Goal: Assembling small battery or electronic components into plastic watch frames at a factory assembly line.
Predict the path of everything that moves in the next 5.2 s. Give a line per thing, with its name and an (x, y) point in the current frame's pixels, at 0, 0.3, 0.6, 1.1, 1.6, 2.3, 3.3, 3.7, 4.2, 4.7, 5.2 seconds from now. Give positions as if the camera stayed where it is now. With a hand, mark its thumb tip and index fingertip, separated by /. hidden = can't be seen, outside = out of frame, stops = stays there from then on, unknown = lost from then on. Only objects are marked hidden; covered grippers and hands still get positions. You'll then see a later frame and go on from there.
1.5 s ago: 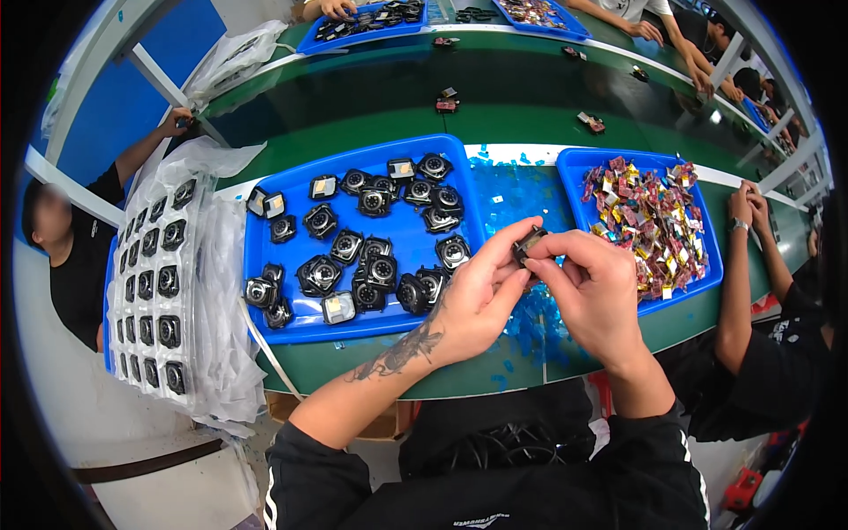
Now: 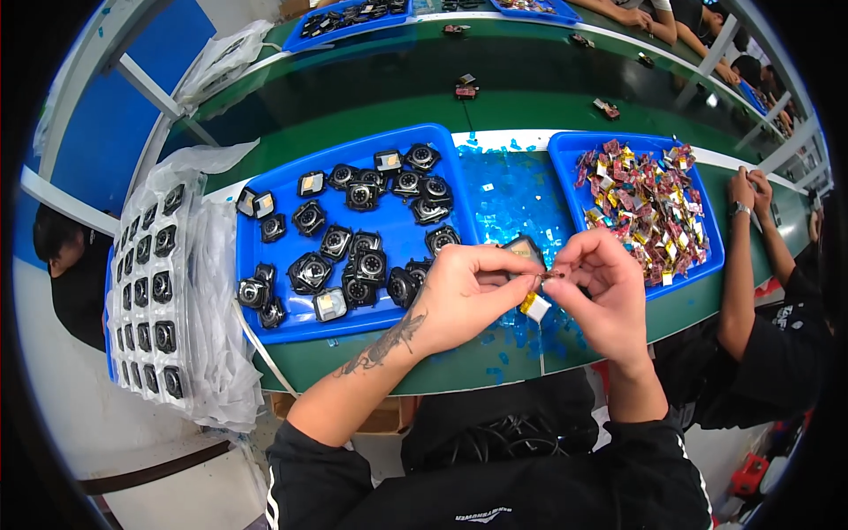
black plastic watch frame: (523, 252) (527, 240) (528, 243) (530, 245) (510, 237) hidden (519, 101) stops
small circuit board with battery: (538, 297) (534, 286) (529, 285) (532, 285) (513, 264) hidden (509, 94) stops
black plastic watch frame: hidden hidden hidden hidden hidden (462, 277) (498, 239) (489, 223) (491, 233) (499, 238) (491, 235)
small circuit board with battery: hidden hidden hidden hidden hidden hidden hidden (578, 244) (538, 263) (542, 269) (533, 257)
left hand: (526, 285)/(538, 269) (524, 277)/(543, 239) (526, 280)/(543, 240) (529, 281)/(545, 242) (526, 266)/(508, 189) (535, 322)/(584, 304) (499, 235)/(500, 221) (526, 259)/(530, 227) (525, 260)/(529, 253) (531, 284)/(534, 266) (530, 273)/(526, 257)
right hand: (549, 282)/(564, 258) (541, 268)/(570, 253) (541, 269)/(574, 261) (540, 268)/(575, 244) (531, 255)/(539, 213) (457, 134)/(458, 115) (638, 184)/(635, 178) (595, 243)/(589, 227) (550, 270)/(553, 253) (548, 260)/(557, 255) (542, 255)/(555, 246)

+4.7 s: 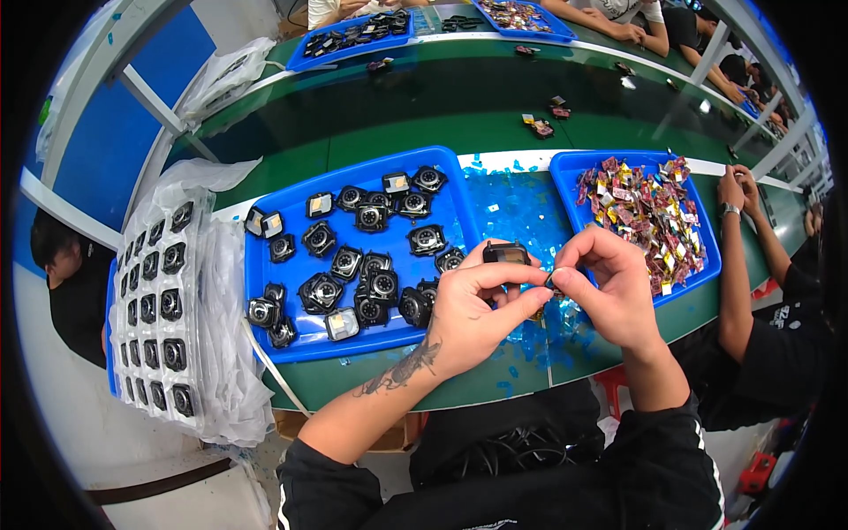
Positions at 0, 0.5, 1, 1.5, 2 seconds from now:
black plastic watch frame: (506, 257) (498, 255) (492, 248) (518, 267) (527, 248)
small circuit board with battery: (547, 285) (538, 274) (541, 269) (557, 296) (532, 275)
left hand: (537, 300)/(540, 283) (536, 289)/(532, 274) (528, 274)/(526, 266) (537, 294)/(546, 286) (520, 277)/(525, 216)
right hand: (554, 277)/(562, 271) (547, 272)/(560, 263) (563, 277)/(573, 273) (555, 291)/(546, 271) (538, 264)/(537, 251)

